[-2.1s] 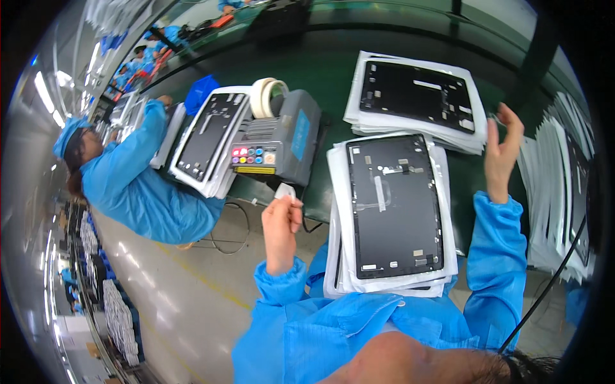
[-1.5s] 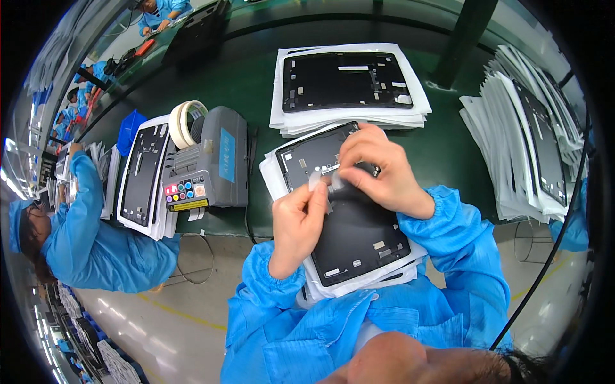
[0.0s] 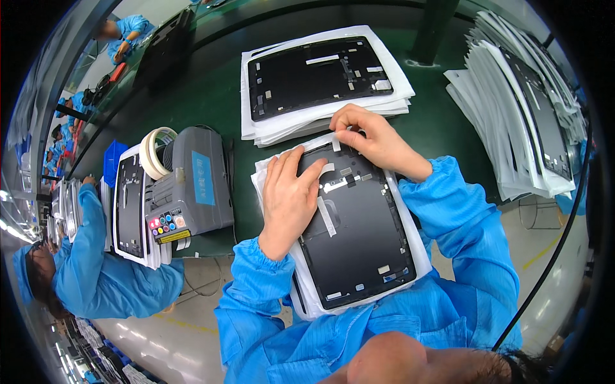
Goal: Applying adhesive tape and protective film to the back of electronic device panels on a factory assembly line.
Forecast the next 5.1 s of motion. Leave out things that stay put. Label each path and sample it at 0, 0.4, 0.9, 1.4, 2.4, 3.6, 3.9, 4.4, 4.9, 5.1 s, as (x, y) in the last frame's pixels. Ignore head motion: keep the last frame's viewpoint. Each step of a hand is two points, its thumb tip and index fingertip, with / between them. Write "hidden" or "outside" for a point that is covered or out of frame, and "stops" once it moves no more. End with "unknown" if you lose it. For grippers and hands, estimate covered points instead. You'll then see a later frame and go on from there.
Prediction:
wide piece of translucent tape: (327, 168) (328, 167) (334, 167) (341, 158) (310, 142) (311, 140) (329, 157) (330, 162) stops
left hand: (315, 177)/(323, 160) (315, 177)/(325, 159) (311, 181)/(330, 156) (320, 182)/(329, 149) (313, 179)/(309, 137) (313, 179)/(311, 138) (316, 176)/(331, 154) (325, 162)/(321, 146) (333, 159)/(331, 148) (332, 161)/(332, 156)
right hand: (336, 139)/(340, 137) (334, 144)/(340, 140) (334, 144)/(338, 140) (340, 139)/(338, 136) (356, 158)/(342, 149) (363, 164)/(341, 161) (357, 158)/(346, 132) (344, 145)/(345, 141) (342, 154)/(340, 147) (341, 159)/(339, 151)

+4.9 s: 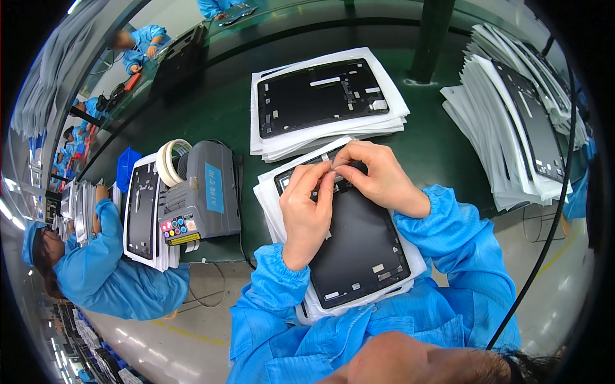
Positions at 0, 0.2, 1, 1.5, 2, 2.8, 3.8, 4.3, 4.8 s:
wide piece of translucent tape: (332, 173) (334, 175) (363, 158) (359, 160) (359, 161) (359, 161) (359, 162) (358, 159) (354, 158)
left hand: (332, 174)/(330, 163) (331, 175)/(331, 171) (349, 187)/(337, 154) (350, 189)/(339, 157) (351, 189)/(351, 164) (350, 185)/(357, 169) (349, 185)/(356, 170) (350, 184)/(357, 169) (331, 170)/(323, 148)
right hand: (340, 169)/(338, 163) (340, 174)/(338, 167) (362, 156)/(363, 150) (359, 157)/(360, 151) (359, 157)/(360, 152) (357, 157)/(360, 153) (355, 158)/(359, 151) (375, 168)/(363, 160) (382, 174)/(364, 166)

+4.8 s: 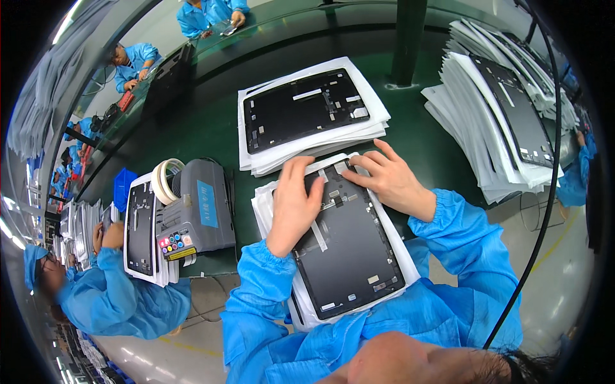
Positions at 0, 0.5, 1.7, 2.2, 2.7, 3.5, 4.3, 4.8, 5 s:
black device panel with white foam sheet: (341, 237) (336, 230) (338, 232) (328, 161) (301, 96) (319, 100) (310, 105) stops
black device panel with white foam sheet: hidden hidden hidden (340, 232) (340, 232) (340, 232) (340, 232) (339, 243) (340, 248)
narrow strip of translucent tape: hidden hidden hidden hidden hidden hidden (215, 255) (274, 193) (293, 199)
wide piece of translucent tape: hidden hidden hidden hidden hidden hidden (220, 255) (276, 198) (292, 204)
left hand: (319, 180)/(309, 159) (281, 173)/(276, 169) (261, 175)/(261, 169) (247, 207)/(259, 176) (238, 108)/(228, 93) (270, 171)/(263, 165) (219, 256)/(234, 258) (280, 198)/(293, 201) (297, 205)/(302, 207)
right hand: (369, 180)/(351, 174) (341, 152)/(333, 146) (325, 157)/(321, 152) (350, 80)/(350, 82) (356, 82)/(360, 83) (374, 83)/(374, 78) (377, 81)/(385, 64) (366, 205)/(374, 179) (374, 213)/(389, 180)

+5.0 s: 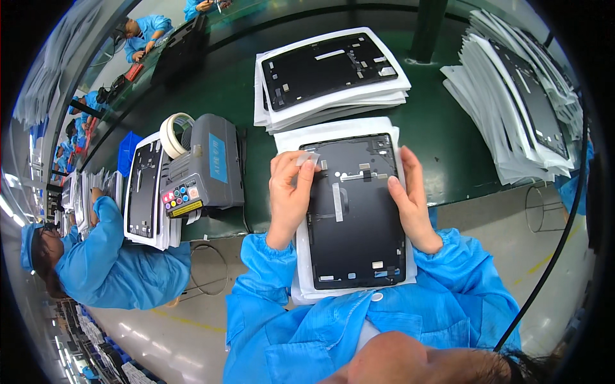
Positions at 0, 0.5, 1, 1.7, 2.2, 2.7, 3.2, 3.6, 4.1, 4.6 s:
narrow strip of translucent tape: (307, 156) (348, 164) (357, 133) (352, 140) (352, 139) (349, 137) stops
wide piece of translucent tape: (307, 161) (335, 165) (362, 170) (357, 163) (357, 153) (355, 148) (320, 134) stops
left hand: (312, 162)/(317, 166) (342, 168)/(345, 173) (346, 179)/(354, 161) (350, 177)/(352, 154) (354, 171)/(351, 144) (354, 168)/(350, 143) (337, 160)/(321, 121) stops
right hand: (391, 177)/(406, 146) (357, 164)/(362, 158) (361, 126)/(364, 124) (354, 133)/(356, 129) (352, 133)/(354, 129) (354, 134)/(352, 127) (376, 153)/(359, 142) (372, 152)/(356, 138) (375, 157)/(352, 143) (373, 155)/(354, 144)

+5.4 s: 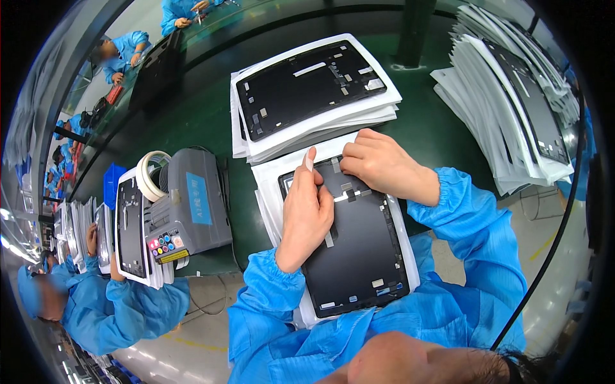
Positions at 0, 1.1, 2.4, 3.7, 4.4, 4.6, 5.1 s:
wide piece of translucent tape: (308, 162) (313, 159) (315, 158) stops

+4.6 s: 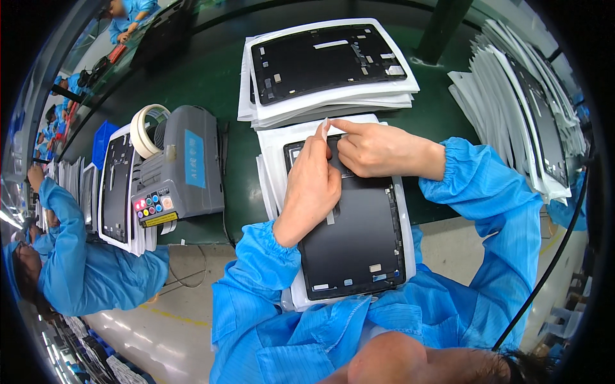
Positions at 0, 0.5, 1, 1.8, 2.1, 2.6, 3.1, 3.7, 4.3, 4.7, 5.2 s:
right hand: (357, 149)/(359, 147) (358, 143)/(357, 138) (361, 144)/(358, 142) (354, 142)/(351, 140) (354, 137)/(354, 138) (359, 146)/(357, 145) (366, 145)/(352, 141) (366, 151)/(348, 141) (373, 160)/(352, 148) (375, 160)/(356, 150) (370, 158)/(354, 150)

